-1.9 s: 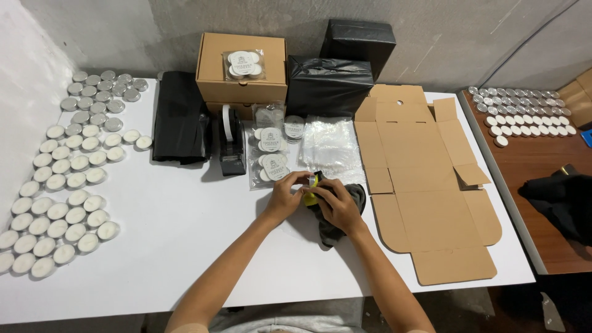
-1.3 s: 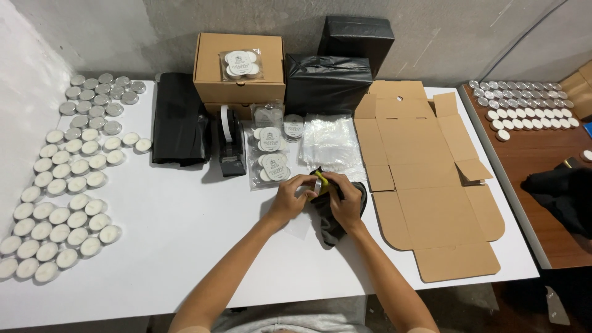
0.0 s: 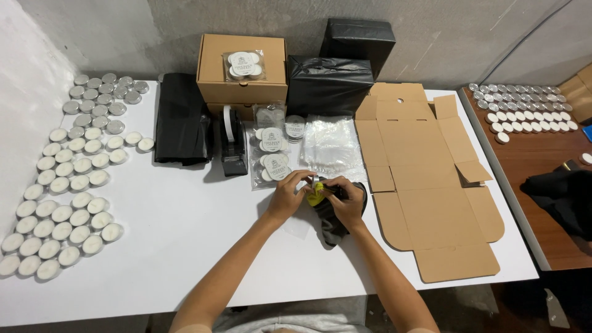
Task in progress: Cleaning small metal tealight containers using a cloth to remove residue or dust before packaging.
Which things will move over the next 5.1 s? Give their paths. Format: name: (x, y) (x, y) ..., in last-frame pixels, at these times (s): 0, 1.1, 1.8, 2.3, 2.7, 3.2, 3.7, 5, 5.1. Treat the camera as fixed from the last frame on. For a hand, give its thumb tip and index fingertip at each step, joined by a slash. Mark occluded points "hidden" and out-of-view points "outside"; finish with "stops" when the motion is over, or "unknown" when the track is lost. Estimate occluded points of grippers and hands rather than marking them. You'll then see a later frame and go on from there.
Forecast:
dark grey and yellow cloth: (334, 211) (335, 211) (334, 211) (332, 209) (378, 194) (384, 196) stops
white tealight in metal cup: (314, 182) (311, 179) (318, 184) (309, 179) (306, 192) (308, 198) (313, 208) (331, 204) (331, 204)
small clear plastic bag: (299, 222) (299, 222) (299, 222) (299, 222) (299, 222) (299, 222) (306, 222) (317, 205) (317, 205)
left hand: (313, 186)/(315, 174) (310, 183)/(312, 171) (317, 192)/(317, 180) (313, 186)/(308, 171) (308, 202)/(311, 186) (307, 209)/(311, 189) (309, 218)/(310, 192) (310, 219)/(313, 217) (315, 220)/(316, 214)
right hand: (320, 187)/(328, 185) (318, 187)/(314, 186) (326, 181)/(319, 180) (328, 216)/(319, 184) (377, 196)/(368, 177) (318, 210)/(317, 193) (313, 216)/(312, 197) (332, 213)/(333, 191) (328, 214)/(331, 190)

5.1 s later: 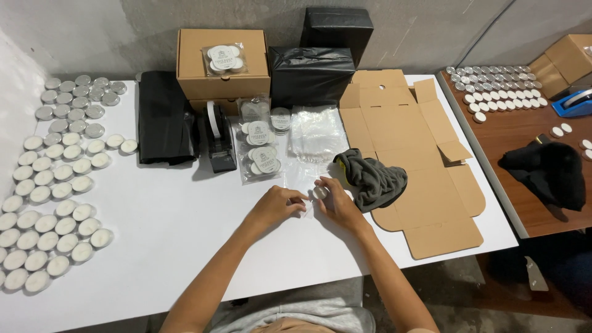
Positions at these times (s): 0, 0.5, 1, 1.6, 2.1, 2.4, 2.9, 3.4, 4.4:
white tealight in metal cup: (320, 192) (320, 192) (310, 207) (314, 201) (313, 196) (312, 195) (311, 189) (307, 191) (306, 189)
small clear plastic bag: (306, 192) (307, 192) (312, 189) (311, 188) (310, 187) (309, 186) (307, 187) (301, 194) (296, 205)
left hand: (306, 209)/(306, 203) (301, 208)/(304, 201) (307, 200)/(305, 192) (303, 204)/(303, 198) (303, 203)/(303, 200) (304, 206)/(303, 203) (304, 210)/(303, 208) (300, 205)/(291, 186) (304, 218)/(287, 198)
right hand: (318, 202)/(320, 179) (322, 200)/(326, 175) (312, 216)/(313, 194) (317, 209)/(317, 204) (318, 204)/(316, 202) (316, 203)/(323, 191) (315, 200)/(324, 192) (304, 208)/(310, 201) (308, 200)/(311, 185)

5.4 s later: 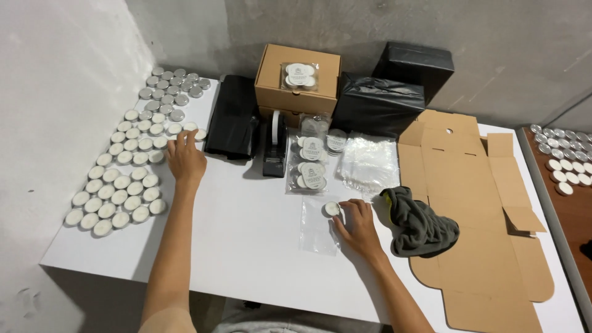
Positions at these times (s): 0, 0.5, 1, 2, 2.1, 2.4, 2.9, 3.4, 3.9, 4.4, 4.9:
dark grey and yellow cloth: (418, 225) (418, 225) (418, 225) (393, 225) (394, 225) (401, 224) stops
white tealight in metal cup: (199, 135) (198, 144) (202, 161) (378, 191) (376, 193) (371, 204) (362, 206) (361, 204) (359, 199) (360, 202) (362, 206)
left hand: (195, 154)/(194, 134) (201, 150)/(197, 142) (211, 164)/(199, 156) (379, 201)/(382, 182) (377, 204)/(380, 184) (371, 216)/(371, 194) (360, 213)/(362, 193) (360, 212)/(363, 193) (358, 203)/(358, 191) (359, 208)/(362, 196) (361, 209)/(364, 199)
right hand: (335, 218)/(341, 206) (335, 217)/(342, 205) (348, 217)/(351, 206) (387, 196)/(389, 189) (385, 194)/(385, 190) (381, 199)/(380, 194) (376, 202)/(370, 200) (373, 205)/(367, 202) (360, 211)/(357, 210) (371, 204)/(368, 199) (373, 201)/(367, 200)

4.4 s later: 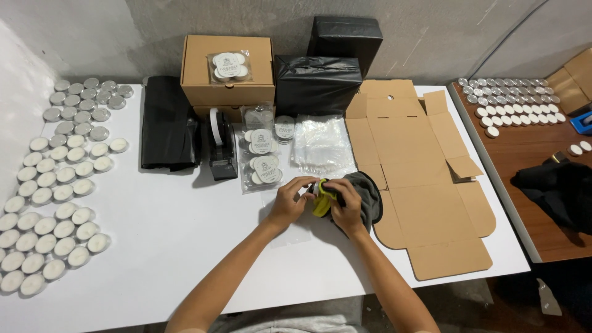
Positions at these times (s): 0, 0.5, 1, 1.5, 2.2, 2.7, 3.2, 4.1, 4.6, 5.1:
right hand: (328, 187)/(323, 183) (330, 182)/(324, 183) (321, 193)/(326, 184) (329, 185)/(337, 181) (327, 186)/(320, 182) (323, 191)/(316, 185) (321, 195)/(317, 194) (324, 188)/(325, 181) (330, 185)/(321, 181) (324, 185)/(320, 188)

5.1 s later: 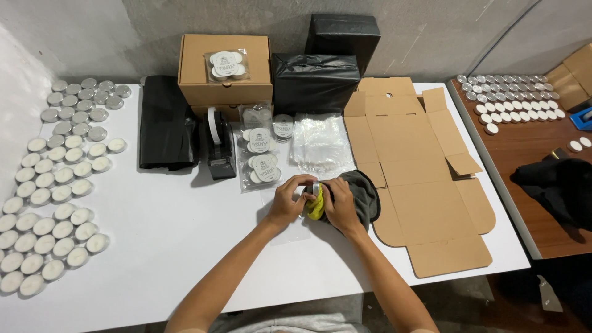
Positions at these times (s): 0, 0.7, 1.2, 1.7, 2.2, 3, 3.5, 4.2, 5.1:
right hand: (323, 184)/(319, 187) (328, 182)/(331, 184) (322, 187)/(318, 181) (320, 192)/(321, 190) (324, 186)/(324, 175) (325, 190)/(328, 189) (330, 185)/(337, 187) (317, 195)/(317, 181) (322, 186)/(317, 177)

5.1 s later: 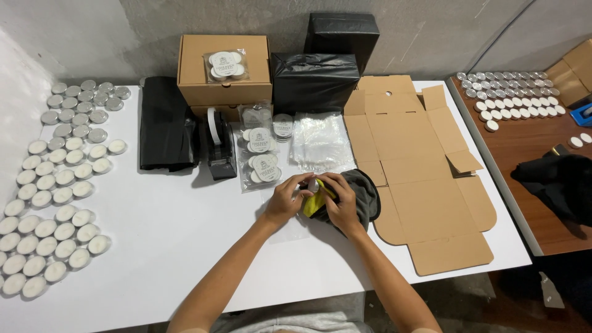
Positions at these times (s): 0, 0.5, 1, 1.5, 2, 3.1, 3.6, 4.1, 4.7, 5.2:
right hand: (322, 185)/(317, 176) (314, 191)/(308, 186) (328, 183)/(325, 177) (321, 185)/(318, 179) (321, 188)/(317, 183) (327, 181)/(323, 175) (320, 191)/(319, 187) (322, 187)/(320, 172) (327, 181)/(327, 176) (326, 184)/(320, 178)

